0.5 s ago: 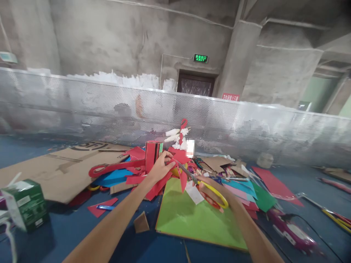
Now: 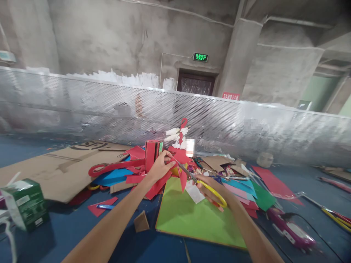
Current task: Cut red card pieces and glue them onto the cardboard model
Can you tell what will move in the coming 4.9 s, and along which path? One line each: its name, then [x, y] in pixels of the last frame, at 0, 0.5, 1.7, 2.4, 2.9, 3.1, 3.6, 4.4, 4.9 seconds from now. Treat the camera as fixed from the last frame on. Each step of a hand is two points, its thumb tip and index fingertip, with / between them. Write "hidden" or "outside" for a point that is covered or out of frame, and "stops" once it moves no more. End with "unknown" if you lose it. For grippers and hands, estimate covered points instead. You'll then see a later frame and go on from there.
yellow and red handled scissors: [202, 186] [201, 186] [199, 186] [208, 186] [204, 210] stops
red card sheet: [180, 161] [180, 162] [180, 163] [174, 178] [175, 183] [176, 174] [184, 170] [199, 161] [200, 162]
left hand: [176, 162]/[172, 159] [176, 162]/[171, 159] [176, 164]/[172, 160] [169, 158]/[166, 158] [169, 172]/[165, 172] [169, 165]/[164, 166] [173, 161]/[169, 162] [167, 178]/[166, 175] [168, 182]/[168, 178]
right hand: [196, 182]/[194, 186] [196, 183]/[195, 187] [194, 183]/[193, 188] [196, 182]/[197, 183] [198, 209]/[200, 203] [195, 188]/[196, 184] [188, 171]/[188, 166] [199, 161]/[201, 153] [173, 180]/[170, 174]

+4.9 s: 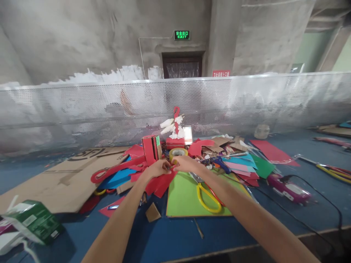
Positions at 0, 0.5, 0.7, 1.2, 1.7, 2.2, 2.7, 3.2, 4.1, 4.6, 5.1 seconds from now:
red card strip: [164, 183] [164, 185] [166, 172] [174, 170] [176, 171] [178, 176] [179, 175] [178, 173] [181, 166] [182, 163] [181, 158]
left hand: [171, 173]/[171, 169] [172, 172]/[170, 168] [173, 168]/[169, 169] [180, 168]/[175, 170] [181, 173]/[173, 174] [153, 175]/[154, 170] [156, 166]/[157, 167] [182, 168]/[177, 170] [182, 164]/[185, 160] [181, 162]/[183, 157] [180, 160]/[180, 153]
right hand: [175, 170]/[172, 164] [174, 168]/[171, 163] [178, 162]/[177, 162] [182, 164]/[182, 162] [183, 164]/[182, 164] [186, 167]/[186, 166] [186, 167]/[184, 166] [185, 164]/[182, 164] [188, 160]/[189, 158] [188, 159]/[189, 157] [191, 154]/[192, 154]

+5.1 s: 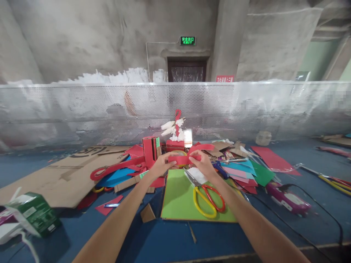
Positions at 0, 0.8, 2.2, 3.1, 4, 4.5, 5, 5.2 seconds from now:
red card strip: [179, 160] [180, 168] [183, 186] [181, 189] stops
red hexagonal cardboard model: [151, 150] [151, 150] [152, 153] [165, 148] [175, 150] [180, 147] stops
left hand: [179, 163]/[179, 155] [170, 160]/[175, 160] [139, 155]/[138, 151] [150, 152]/[152, 151] [159, 153]/[162, 152] [165, 158]/[168, 154] stops
right hand: [189, 157]/[191, 157] [183, 168]/[182, 165] [178, 182]/[177, 178] [183, 162]/[181, 150] [189, 156]/[187, 146] [188, 156]/[192, 141] stops

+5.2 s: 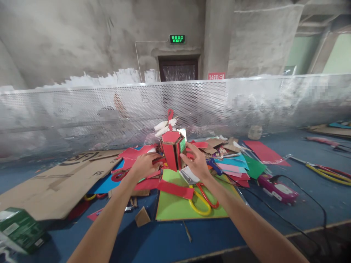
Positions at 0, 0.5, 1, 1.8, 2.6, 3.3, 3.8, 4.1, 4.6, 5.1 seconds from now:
red hexagonal cardboard model: [173, 150] [172, 149] [166, 152] [167, 159] [158, 163] [166, 160] [168, 160] [167, 162] [160, 161] [160, 160]
blue hot glue gun: [213, 165] [213, 165] [213, 165] [213, 165] [213, 165] [213, 165] [213, 165] [213, 165] [213, 165] [203, 157]
left hand: [160, 161]/[162, 158] [159, 160]/[161, 157] [153, 157]/[156, 157] [148, 157]/[155, 156] [145, 157]/[149, 151] [149, 154]/[151, 150] [151, 155]/[155, 151] [151, 157]/[155, 151] [148, 159]/[151, 151] [147, 158]/[149, 152]
right hand: [182, 154]/[183, 141] [181, 155]/[182, 143] [179, 160]/[180, 151] [177, 164]/[176, 151] [175, 168]/[167, 161] [174, 162]/[173, 148] stops

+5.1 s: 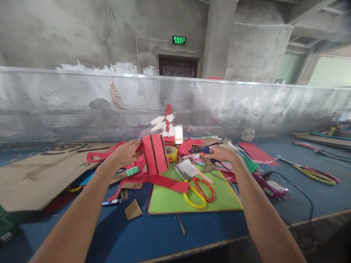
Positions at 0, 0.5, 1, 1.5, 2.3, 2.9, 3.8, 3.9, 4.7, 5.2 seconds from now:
red hexagonal cardboard model: [155, 153] [155, 154] [148, 156] [142, 158] [140, 155] [139, 154] [142, 159] [143, 158] [150, 153] [154, 150]
blue hot glue gun: [199, 152] [191, 145] [200, 136] [190, 146] [199, 139] [190, 146] [196, 144] [194, 148] [200, 143] [191, 139]

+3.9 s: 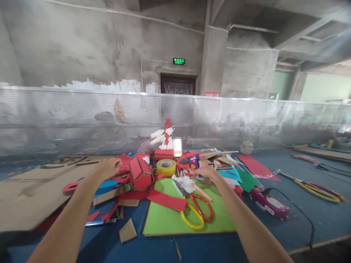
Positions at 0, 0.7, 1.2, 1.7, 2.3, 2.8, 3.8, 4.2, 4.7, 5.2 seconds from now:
red hexagonal cardboard model: [142, 172] [149, 167] [153, 164] [162, 167] [160, 166] [161, 167] [159, 166] stops
blue hot glue gun: [192, 161] [197, 157] [188, 154] [190, 154] [189, 154] [189, 154] [186, 156] [186, 157] stops
right hand: [190, 174]/[194, 168] [194, 167]/[198, 165] [184, 158]/[189, 166] [186, 156]/[187, 160] [185, 157]/[189, 165] [185, 156]/[187, 158] [182, 159]/[186, 163] [181, 160]/[187, 167] stops

